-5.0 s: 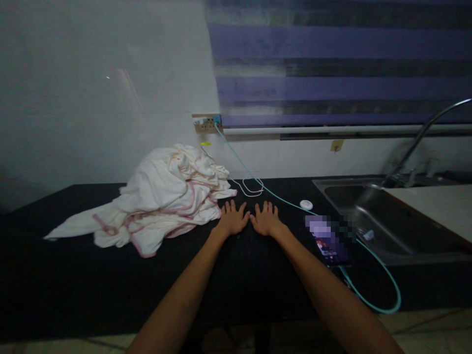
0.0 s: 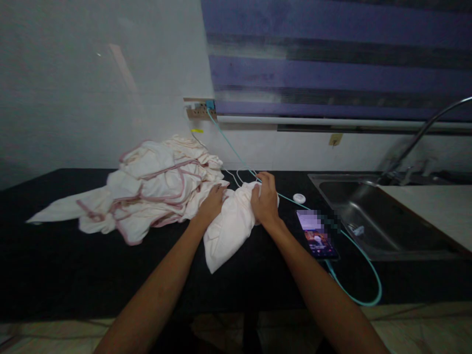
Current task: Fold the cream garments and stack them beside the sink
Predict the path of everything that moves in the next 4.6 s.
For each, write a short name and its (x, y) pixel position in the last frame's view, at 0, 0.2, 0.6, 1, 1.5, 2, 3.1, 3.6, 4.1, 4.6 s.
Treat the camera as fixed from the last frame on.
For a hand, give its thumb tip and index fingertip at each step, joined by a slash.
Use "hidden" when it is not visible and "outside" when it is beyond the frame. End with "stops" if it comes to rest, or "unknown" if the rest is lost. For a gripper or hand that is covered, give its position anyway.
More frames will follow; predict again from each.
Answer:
cream pajama pants: (235, 222) (236, 226) (235, 226) (233, 225) (232, 229) (233, 230) (226, 228) (233, 222) (234, 221) (234, 218)
left hand: (227, 198)/(230, 188) (231, 201)/(237, 192) (230, 205)/(236, 199) (228, 196)/(229, 196) (239, 198)/(236, 204) unknown
right hand: (258, 186)/(253, 176) (233, 203)/(232, 191) (238, 205)/(242, 199) (252, 197)/(254, 192) (242, 202)/(242, 201) (246, 188)/(246, 189) (245, 223)/(253, 210) (272, 188)/(273, 189) (274, 192)/(277, 185) (280, 191)/(277, 188)

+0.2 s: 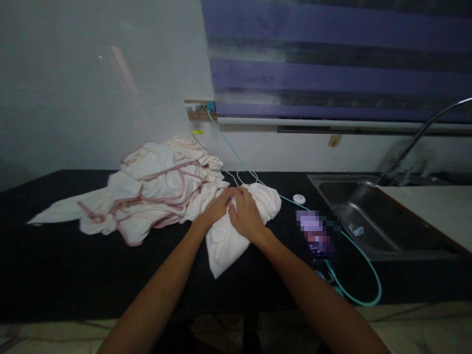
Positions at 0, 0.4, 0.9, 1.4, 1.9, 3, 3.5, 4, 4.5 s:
cream pajama pants: (236, 226) (236, 227) (233, 226) (233, 230) (233, 230) (227, 229) (233, 223) (234, 221) (234, 219)
left hand: (231, 202)/(237, 193) (230, 206)/(236, 200) (228, 197)/(230, 197) (239, 199)/(236, 205) unknown
right hand: (234, 204)/(232, 191) (239, 206)/(242, 199) (252, 198)/(254, 192) (243, 202)/(243, 202) (246, 189)/(246, 190) (245, 223)/(253, 210) (272, 188)/(273, 190) (274, 193)/(277, 185) (280, 192)/(277, 189)

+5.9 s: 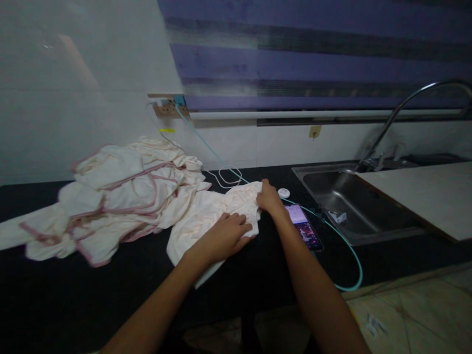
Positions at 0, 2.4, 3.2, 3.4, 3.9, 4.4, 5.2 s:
cream pajama pants: (212, 222) (210, 223) (216, 224) (216, 224) (218, 227) (215, 231) (222, 240)
left hand: (253, 237)/(251, 237) (245, 210)/(240, 218) (267, 251)/(267, 246) (272, 257)/(272, 247) (272, 265)/(279, 257) (279, 283)/(297, 261) (228, 233)/(226, 220)
right hand: (261, 197)/(262, 184) (258, 183)/(256, 182) (266, 191)/(264, 186) (268, 189)/(266, 184) (265, 198)/(264, 189) (252, 192)/(250, 186) (248, 195)/(248, 196)

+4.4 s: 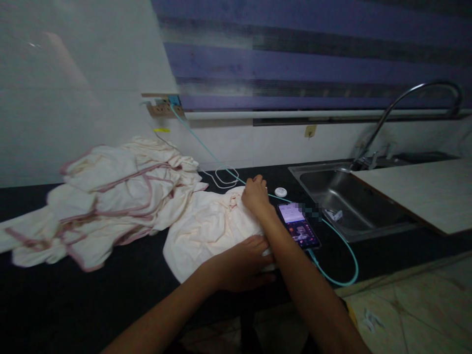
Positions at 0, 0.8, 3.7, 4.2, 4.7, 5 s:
cream pajama pants: (212, 231) (219, 241) (186, 268) (181, 271) (178, 268) (182, 268)
left hand: (277, 282)/(294, 259) (225, 233)/(223, 220) unknown
right hand: (248, 192)/(247, 186) (245, 195)/(245, 196) (236, 206)/(239, 199) (232, 206)/(242, 196) (237, 202)/(241, 197) (245, 203)/(246, 201)

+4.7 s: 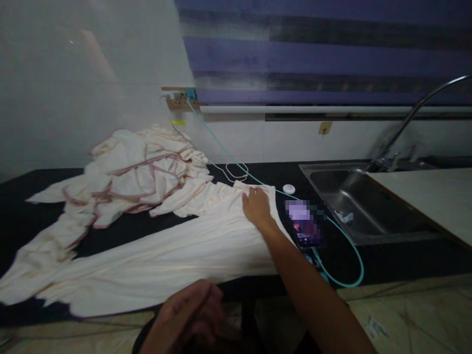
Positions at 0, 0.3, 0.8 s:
left hand: (215, 281)/(219, 302) (242, 288)/(243, 290) (209, 275)/(220, 259)

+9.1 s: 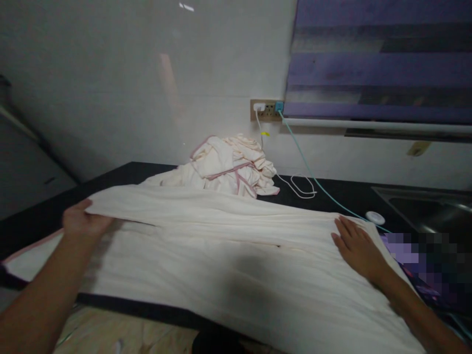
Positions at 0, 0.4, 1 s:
cream pajama pants: (218, 254) (219, 264) (216, 262)

